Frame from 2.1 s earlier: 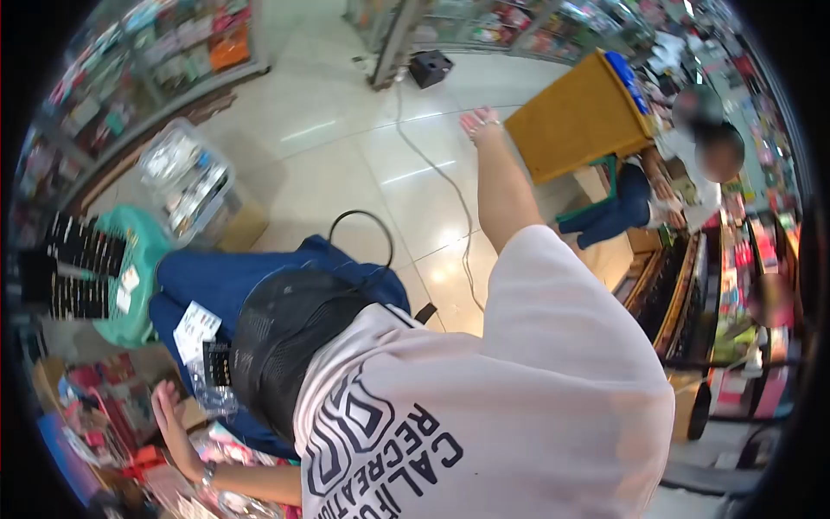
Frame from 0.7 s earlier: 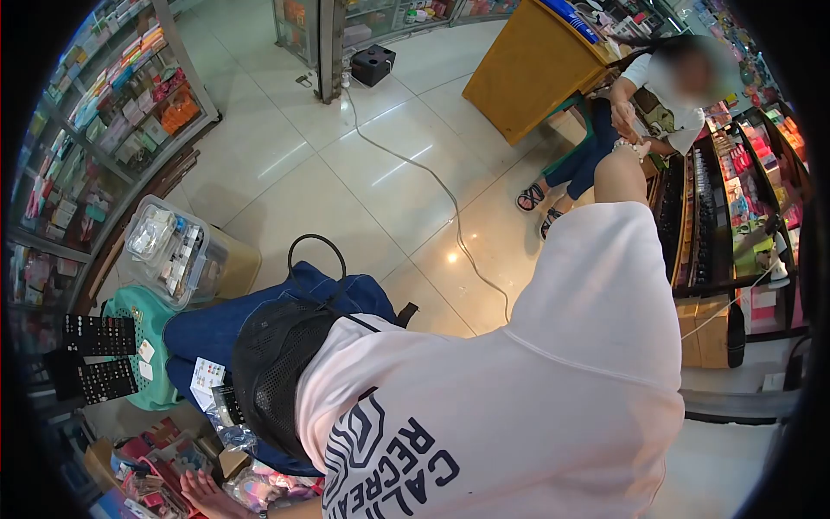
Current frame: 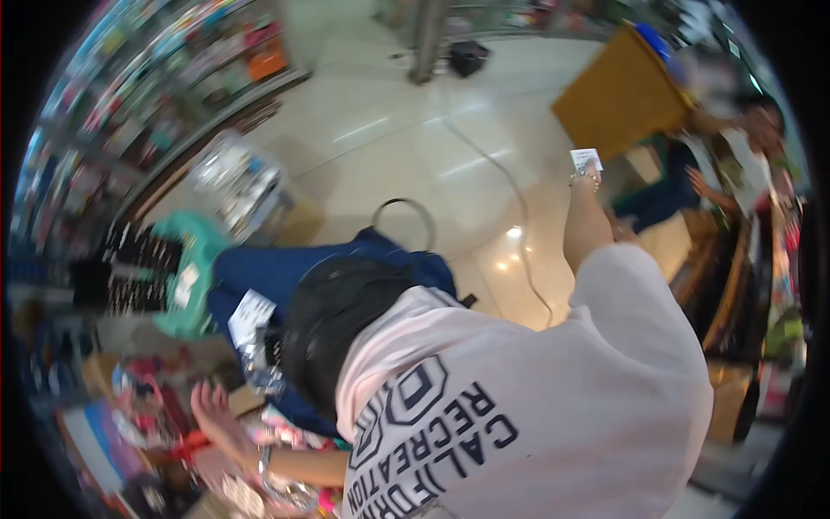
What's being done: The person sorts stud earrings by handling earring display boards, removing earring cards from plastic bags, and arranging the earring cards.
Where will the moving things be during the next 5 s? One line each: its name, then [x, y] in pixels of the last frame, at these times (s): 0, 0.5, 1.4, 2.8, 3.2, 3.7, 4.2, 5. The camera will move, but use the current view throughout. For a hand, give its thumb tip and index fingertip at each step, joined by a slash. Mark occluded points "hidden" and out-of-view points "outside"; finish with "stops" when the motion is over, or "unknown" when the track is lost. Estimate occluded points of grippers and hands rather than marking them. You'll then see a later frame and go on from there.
white card of colored stud earrings: [586, 161] [180, 249] [194, 282] [202, 270] [200, 273] [201, 277] [203, 278] [189, 276]
left hand: [198, 399]/[198, 383] [166, 290]/[171, 277] [188, 297]/[189, 293] [196, 287]/[195, 281] [193, 290]/[191, 283] [197, 293]/[194, 285] [199, 295]/[196, 288] [193, 296]/[190, 292]
right hand: [591, 136]/[583, 133] [181, 241]/[179, 243] [191, 264]/[187, 267] [198, 255]/[193, 258] [201, 271]/[193, 268] [208, 277]/[195, 270] [210, 279]/[194, 270] [197, 255]/[191, 254]

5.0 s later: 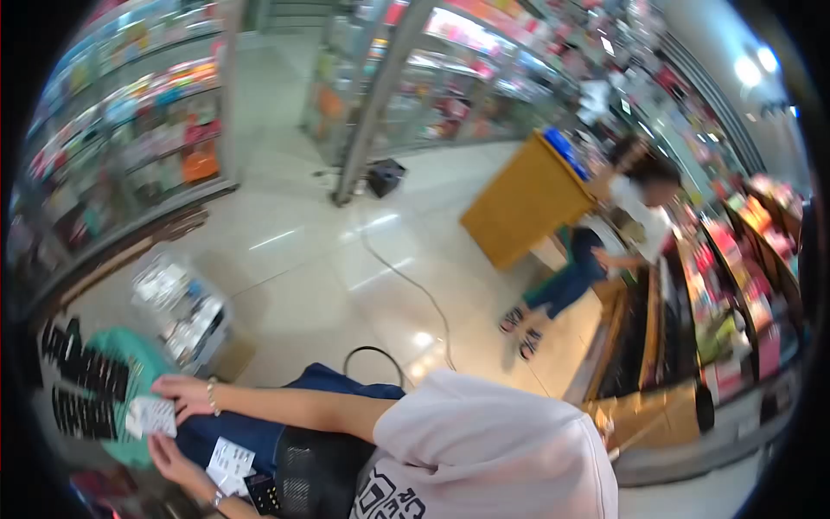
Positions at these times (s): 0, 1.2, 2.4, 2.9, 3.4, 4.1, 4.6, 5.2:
white card of colored stud earrings: [153, 416] [166, 416] [175, 410] [177, 410] stops
left hand: [160, 438]/[153, 431] [172, 432]/[168, 427] stops
right hand: [164, 398]/[152, 392] [178, 398]/[172, 395] [172, 401]/[164, 400] [175, 404]/[169, 401] [177, 403]/[170, 400] [180, 408]/[169, 403] [178, 412]/[163, 406] [181, 414]/[162, 408]

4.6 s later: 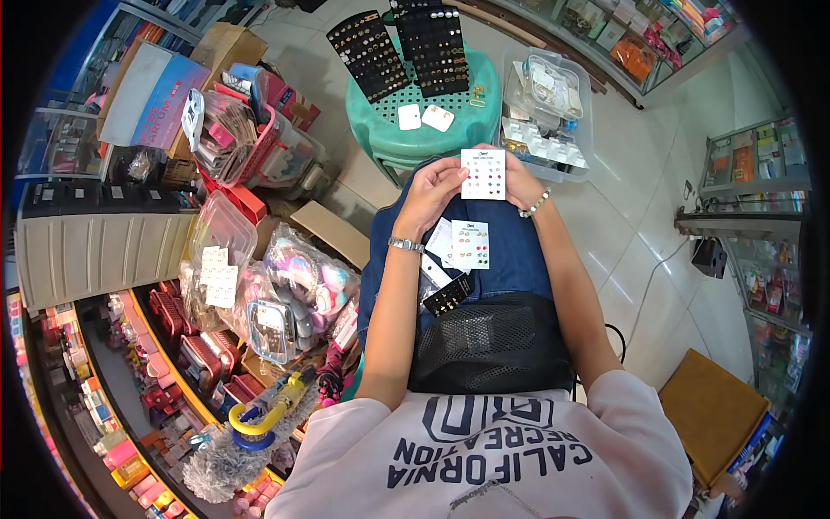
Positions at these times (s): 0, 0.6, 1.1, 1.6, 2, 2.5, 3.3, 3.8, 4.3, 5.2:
white card of colored stud earrings: [484, 174] [482, 175] [482, 170] [483, 170] [482, 170] [481, 174] [482, 169] [483, 166] [478, 158] [455, 141]
left hand: [461, 176]/[466, 165] [461, 174]/[466, 164] [463, 171]/[466, 159] [466, 170]/[467, 159] [466, 170]/[467, 160] [466, 171]/[466, 162] [463, 171]/[463, 160] [463, 165]/[465, 155] [457, 155]/[458, 147] [432, 140]/[431, 132]
right hand: [482, 172]/[473, 150] [482, 175]/[472, 150] [480, 175]/[474, 153] [482, 175]/[475, 150] [481, 176]/[475, 151] [482, 176]/[474, 151] [483, 174]/[476, 148] [483, 169]/[475, 144] [481, 159]/[469, 136] [459, 141]/[441, 119]

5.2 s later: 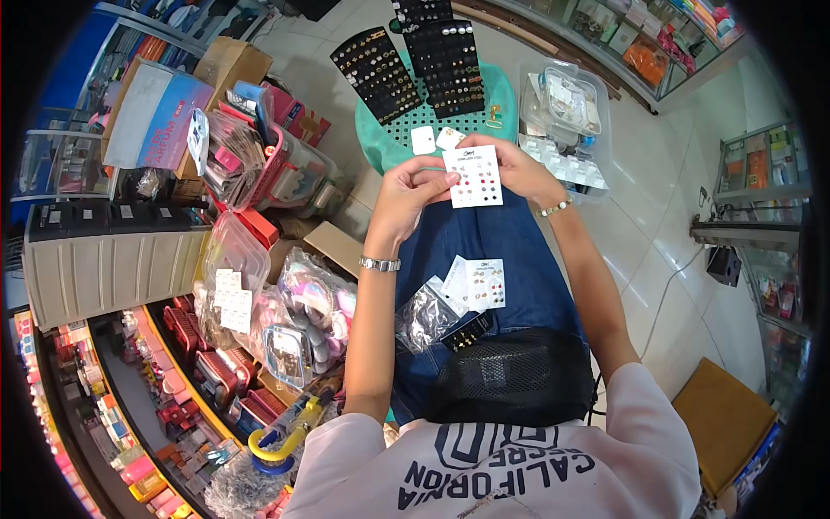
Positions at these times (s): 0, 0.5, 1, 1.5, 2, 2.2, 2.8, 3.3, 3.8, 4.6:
white card of colored stud earrings: [473, 176] [478, 182] [477, 188] [467, 224] [459, 289] [465, 314] [483, 318] [457, 317] [454, 214] [436, 160]
left hand: [449, 178]/[448, 168] [454, 188]/[451, 174] [460, 191]/[455, 176] [453, 215]/[452, 199] [451, 257]/[443, 244] [457, 283]/[443, 275] [471, 294]/[458, 279] [455, 296]/[441, 279] [435, 212]/[424, 197] [425, 161]/[419, 161]
right hand: [477, 175]/[458, 152] [477, 184]/[465, 153] [475, 192]/[464, 165] [481, 201]/[472, 192] [476, 253]/[471, 247] [476, 277]/[470, 269] [484, 279]/[480, 279] [506, 258]/[507, 263] [489, 172]/[485, 170] [484, 144]/[485, 143]

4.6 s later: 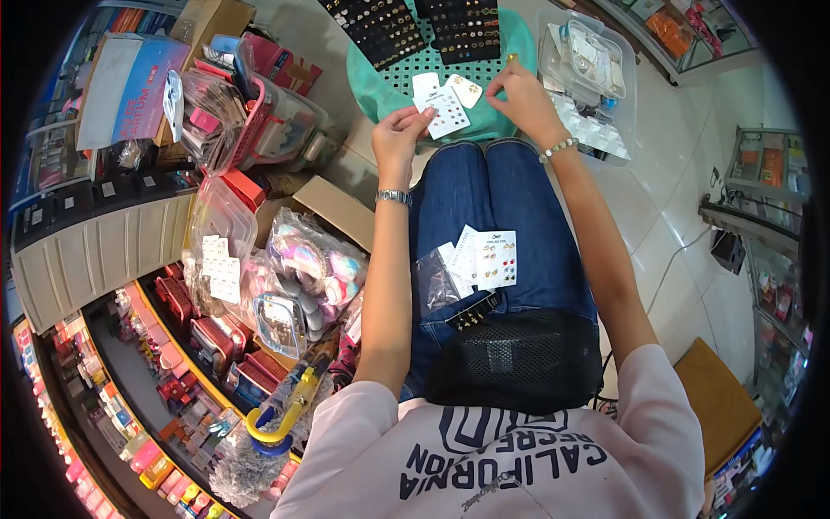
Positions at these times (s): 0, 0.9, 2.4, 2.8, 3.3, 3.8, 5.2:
small clear plastic bag: [438, 278] [438, 278] [438, 278] [438, 278] [438, 278] [454, 311] [470, 258]
left hand: [429, 113]/[422, 112] [424, 115]/[423, 110] [428, 114]/[425, 108] [427, 115]/[422, 108] [418, 110]/[410, 103] [349, 155]/[355, 150] [437, 248]/[416, 213]
right hand: [499, 97]/[500, 96] [443, 107]/[444, 105] [441, 104]/[445, 101] [445, 96]/[448, 95] [492, 82]/[489, 79] [467, 311]/[460, 305] [557, 191]/[554, 185]

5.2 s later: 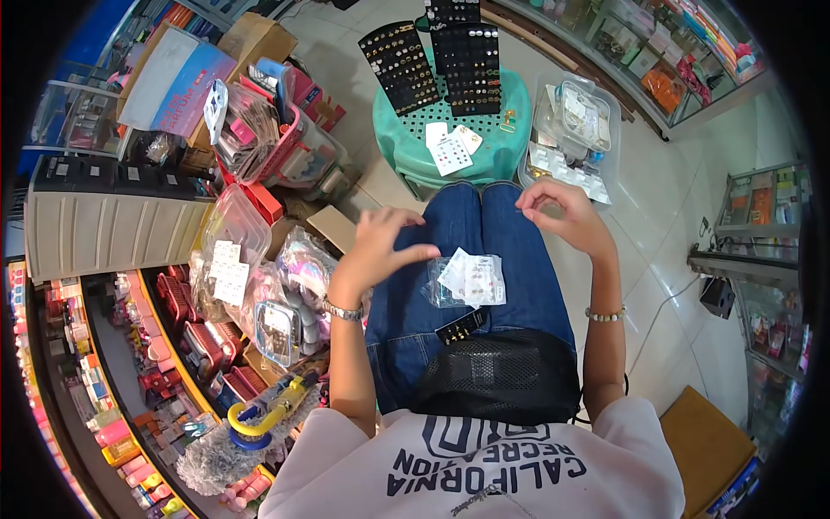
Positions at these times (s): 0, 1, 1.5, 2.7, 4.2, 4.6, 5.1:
black earring display board: [471, 71] [470, 64] [468, 64] [467, 62] [474, 77] [472, 104] [471, 112]
left hand: [432, 258]/[418, 229] [435, 56]/[434, 41] [438, 54]/[436, 42] [444, 50]/[439, 41] [448, 69]/[443, 57] [441, 100]/[439, 91] [440, 106]/[440, 100]
right hand: [532, 214]/[529, 208] [452, 53]/[456, 49] [449, 50]/[454, 48] [460, 52]/[462, 49] [527, 53]/[521, 53] [450, 78]/[446, 81] [443, 89]/[440, 95]

